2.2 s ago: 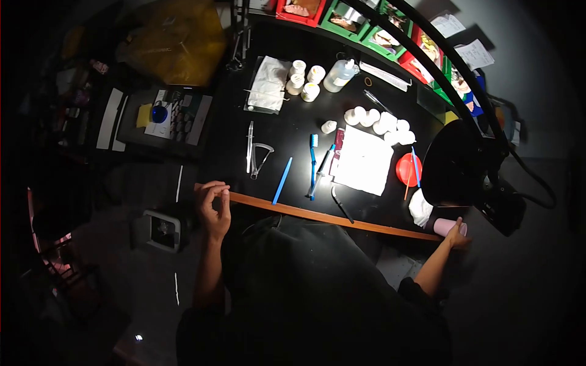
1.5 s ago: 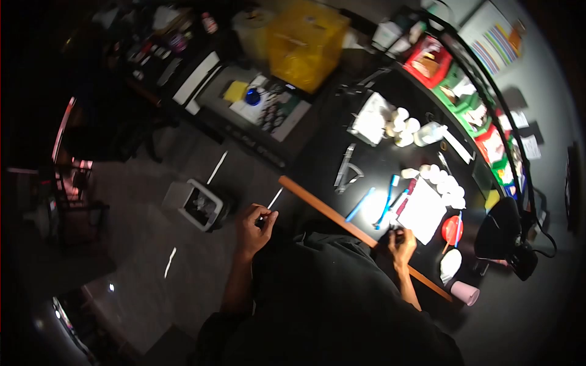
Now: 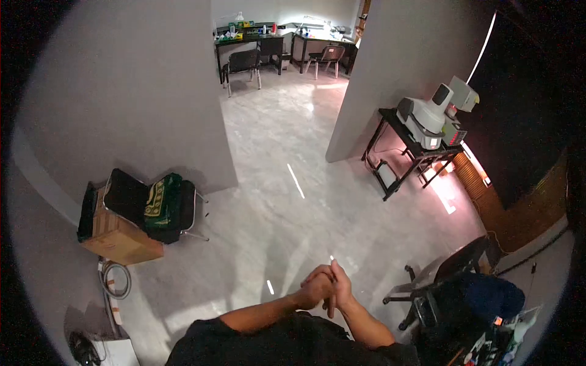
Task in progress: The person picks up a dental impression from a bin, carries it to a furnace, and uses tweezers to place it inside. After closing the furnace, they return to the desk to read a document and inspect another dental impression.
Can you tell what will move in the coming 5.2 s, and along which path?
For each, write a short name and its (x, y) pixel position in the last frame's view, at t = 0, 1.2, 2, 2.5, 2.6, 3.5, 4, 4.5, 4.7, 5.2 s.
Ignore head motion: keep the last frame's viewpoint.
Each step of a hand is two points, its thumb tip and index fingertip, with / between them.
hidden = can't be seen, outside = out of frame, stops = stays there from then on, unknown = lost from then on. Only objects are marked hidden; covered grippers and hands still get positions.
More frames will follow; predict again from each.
long curved metal tweezers: hidden hidden hidden (440, 147) (437, 151) (461, 150) (472, 144) (474, 143) (473, 135) (465, 119)
left hand: (337, 293)/(332, 301) (419, 161)/(415, 160) (451, 158)/(447, 158) (445, 149)/(438, 149) (441, 154)/(435, 154) (462, 151)/(462, 153) (469, 149)/(467, 150) (442, 147)/(440, 150) stops
right hand: (334, 260)/(309, 278) (439, 166)/(437, 166) (475, 162)/(475, 164) (473, 164)/(472, 166) (474, 165)/(473, 166) (474, 154)/(471, 154) (471, 143)/(469, 146) (476, 144)/(473, 145) (475, 137)/(472, 136) (467, 120)/(467, 120)

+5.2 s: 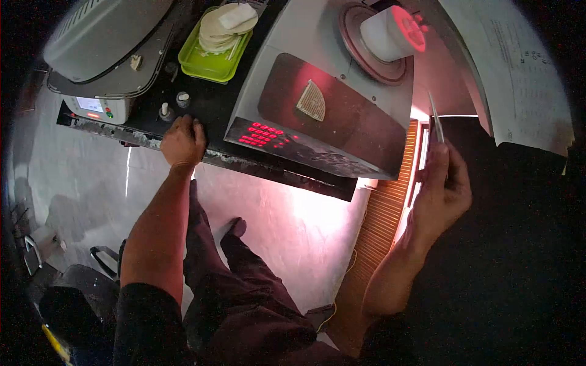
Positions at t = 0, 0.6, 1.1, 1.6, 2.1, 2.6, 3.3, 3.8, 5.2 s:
long curved metal tweezers: (438, 128) (446, 104) (431, 182) (429, 198) (424, 198) (421, 195) (421, 201) (427, 174) (435, 61)
right hand: (440, 146)/(438, 141) (447, 129)/(450, 125) (425, 203)/(426, 198) (426, 215)/(425, 211) (425, 215)/(423, 209) (422, 212)/(422, 206) (419, 213)/(421, 207) (426, 191)/(427, 186) (439, 72)/(438, 77)

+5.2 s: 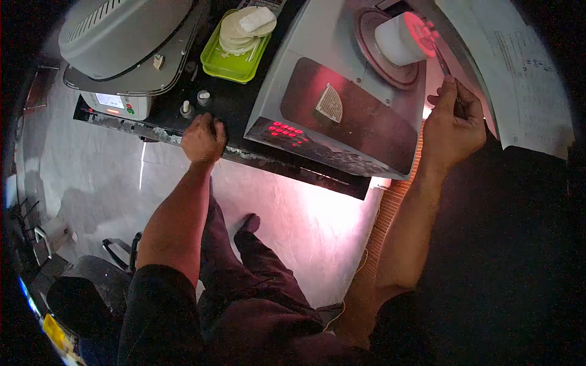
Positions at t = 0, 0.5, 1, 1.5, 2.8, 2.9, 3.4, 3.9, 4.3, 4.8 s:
long curved metal tweezers: (444, 68) (444, 69) (444, 66) (444, 65) (420, 159) (410, 161) (399, 163) (398, 165) (400, 163) (452, 108)
larger firing tray piece with dental crowns: (430, 32) (430, 32) (431, 32) (429, 32) (409, 112) (402, 118) (391, 127) stops
right hand: (448, 79)/(447, 83) (446, 78)/(446, 83) (450, 77)/(451, 81) (452, 77)/(450, 80) (421, 173)/(425, 168) (410, 177)/(418, 172) (399, 181)/(407, 176) (401, 181)/(407, 176) (402, 182)/(407, 177) (453, 133)/(459, 130)

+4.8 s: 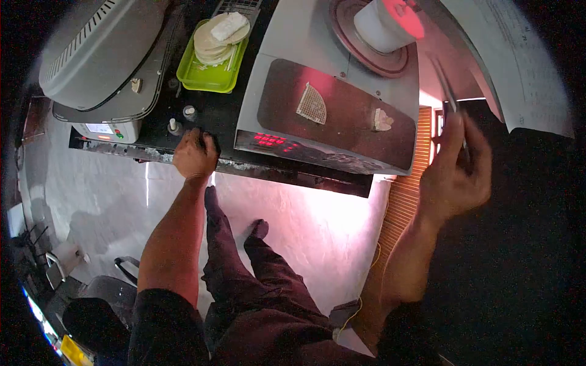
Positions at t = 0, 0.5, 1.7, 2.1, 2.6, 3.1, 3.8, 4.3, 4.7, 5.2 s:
long curved metal tweezers: (448, 91) (432, 40) (434, 44) (433, 90) (388, 142) (374, 147) (377, 156) (342, 211) (334, 203) (330, 202)
smaller firing tray piece with dental crown: (411, 5) (411, 5) (411, 10) (407, 48) (369, 100) (358, 110) stops
right hand: (452, 120)/(459, 116) (438, 53)/(441, 54) (441, 58)/(441, 61) (439, 113)/(443, 110) (393, 163)/(398, 154) (374, 171)/(384, 162) (378, 179)/(391, 170) (352, 210)/(379, 183) (340, 200)/(378, 170) (337, 204)/(355, 179)

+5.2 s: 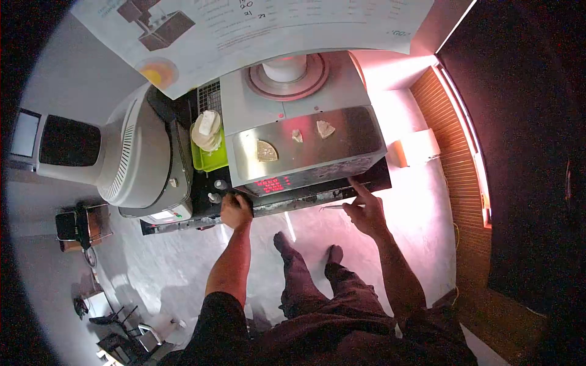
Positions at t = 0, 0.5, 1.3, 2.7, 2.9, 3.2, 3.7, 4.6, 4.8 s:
long curved metal tweezers: (339, 207) (336, 213) (261, 215) hidden hidden hidden hidden hidden hidden
left hand: (236, 194)/(234, 198) (237, 194)/(234, 198) (236, 223)/(236, 229) (126, 276)/(131, 280) (114, 279)/(119, 282) (89, 278)/(90, 275) (81, 296)/(84, 298) (91, 328)/(92, 328) (98, 338)/(100, 339)
right hand: (345, 206)/(352, 179) (348, 220)/(348, 213) (269, 221)/(269, 221) (250, 199)/(262, 201) (249, 206)/(261, 209) (190, 242)/(196, 242) (100, 221)/(101, 223) (89, 295)/(89, 294) (91, 315)/(91, 314)

